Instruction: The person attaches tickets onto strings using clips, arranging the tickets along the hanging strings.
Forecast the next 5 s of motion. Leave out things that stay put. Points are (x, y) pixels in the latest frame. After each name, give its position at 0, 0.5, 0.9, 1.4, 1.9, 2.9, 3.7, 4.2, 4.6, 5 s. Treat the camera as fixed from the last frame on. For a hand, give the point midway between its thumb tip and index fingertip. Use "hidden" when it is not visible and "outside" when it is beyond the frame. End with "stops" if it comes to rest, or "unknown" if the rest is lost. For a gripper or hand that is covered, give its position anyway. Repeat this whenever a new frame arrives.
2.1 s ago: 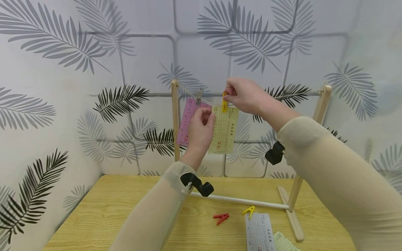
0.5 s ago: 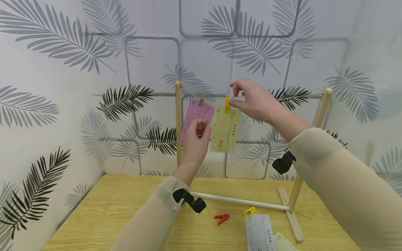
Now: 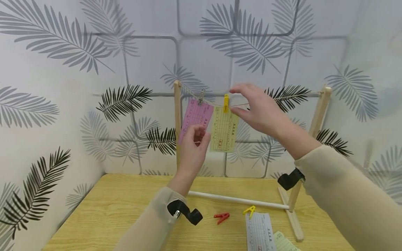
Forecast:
yellow clothespin: (250, 211) (250, 211) (250, 211) (250, 211) (250, 211) (250, 211) (250, 211) (250, 211) (255, 213) (257, 216)
left hand: (209, 131) (207, 146) (207, 155) (211, 165) (218, 174) (226, 186) (230, 191) stops
right hand: (229, 103) (235, 121) (239, 138) (242, 156) (248, 169) (246, 193) (243, 204) (243, 207) (244, 208) (247, 210)

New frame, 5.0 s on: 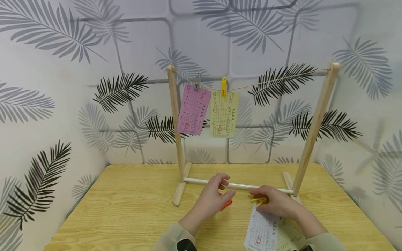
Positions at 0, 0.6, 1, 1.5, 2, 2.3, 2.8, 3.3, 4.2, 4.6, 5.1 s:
white paper ticket: (262, 227) (262, 227) (262, 227) (262, 227) (262, 227) (261, 229) (261, 230) (258, 226) (256, 221) (257, 219) (254, 216)
yellow clothespin: (259, 201) (259, 201) (256, 195) (259, 194) (261, 188) (260, 186) (264, 185) (264, 184) (267, 182) stops
left hand: (232, 180) (232, 181) (233, 181) (240, 189) (249, 202) (250, 206) (251, 209) (249, 210) (245, 210) (243, 208) (242, 200)
right hand: (249, 195) (249, 197) (249, 190) (252, 185) (257, 183) (256, 180) (259, 179) (259, 179) (261, 177) stops

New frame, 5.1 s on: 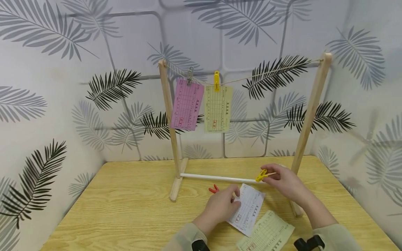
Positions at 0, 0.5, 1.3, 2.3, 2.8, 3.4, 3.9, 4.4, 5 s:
white paper ticket: (245, 209) (242, 210) (240, 193) (239, 169) (240, 150) (244, 140) (245, 130) (247, 123) (246, 119)
yellow clothespin: (262, 175) (262, 175) (264, 172) (266, 149) (268, 123) (265, 88) (264, 72) (255, 68) (250, 73)
left hand: (238, 194) (235, 192) (229, 182) (228, 162) (231, 147) (234, 137) (235, 129) (238, 124) (237, 120)
right hand: (257, 170) (258, 170) (258, 168) (263, 144) (265, 120) (262, 86) (260, 71) (252, 66) (247, 71)

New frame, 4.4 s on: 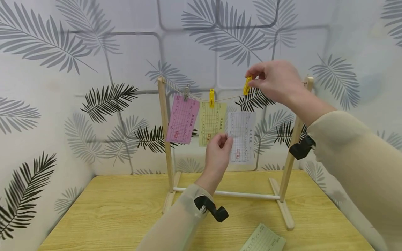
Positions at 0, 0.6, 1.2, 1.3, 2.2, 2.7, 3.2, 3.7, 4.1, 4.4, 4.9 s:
white paper ticket: (241, 137) (240, 133) (241, 130) (241, 130) (241, 130) (241, 130) (240, 130) (243, 125) stops
yellow clothespin: (247, 86) (243, 90) (242, 96) (242, 97) (243, 100) (243, 101) (243, 101) (243, 100) stops
left hand: (231, 137) (230, 133) (231, 131) (231, 131) (231, 131) (231, 131) (230, 132) (227, 134) (223, 139) (224, 146) (227, 161)
right hand: (244, 84) (239, 88) (238, 94) (238, 95) (238, 98) (238, 99) (239, 99) (239, 98) (240, 94) (243, 95) (251, 120)

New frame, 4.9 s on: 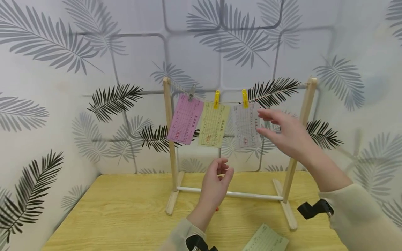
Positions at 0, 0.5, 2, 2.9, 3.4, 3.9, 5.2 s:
pale yellow paper ticket: (266, 240) (266, 240) (266, 240) (264, 240) (260, 235) (256, 236) (212, 203)
left hand: (231, 161) (237, 180) (254, 228) (252, 234) (249, 231) (245, 223) (210, 193)
right hand: (254, 120) (257, 144) (262, 167) (261, 170) (260, 171) (261, 171) (244, 179)

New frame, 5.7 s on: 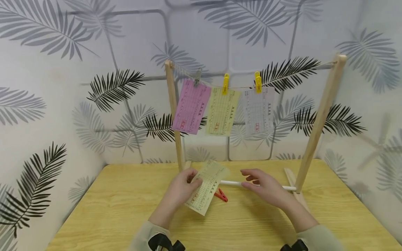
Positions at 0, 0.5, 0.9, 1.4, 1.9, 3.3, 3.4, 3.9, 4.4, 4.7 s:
pale yellow paper ticket: (205, 188) (201, 184) (201, 184) (200, 183) (200, 182) stops
red clothespin: (221, 195) (221, 195) (221, 195) (219, 193) (219, 194) (217, 195) (217, 195) (221, 192) (227, 187) (235, 186)
left hand: (202, 176) (198, 174) (198, 174) (197, 173) stops
right hand: (239, 173) (226, 177) (220, 182) (217, 186) (214, 188) (213, 194) (212, 194) (214, 190) (221, 184) (228, 179)

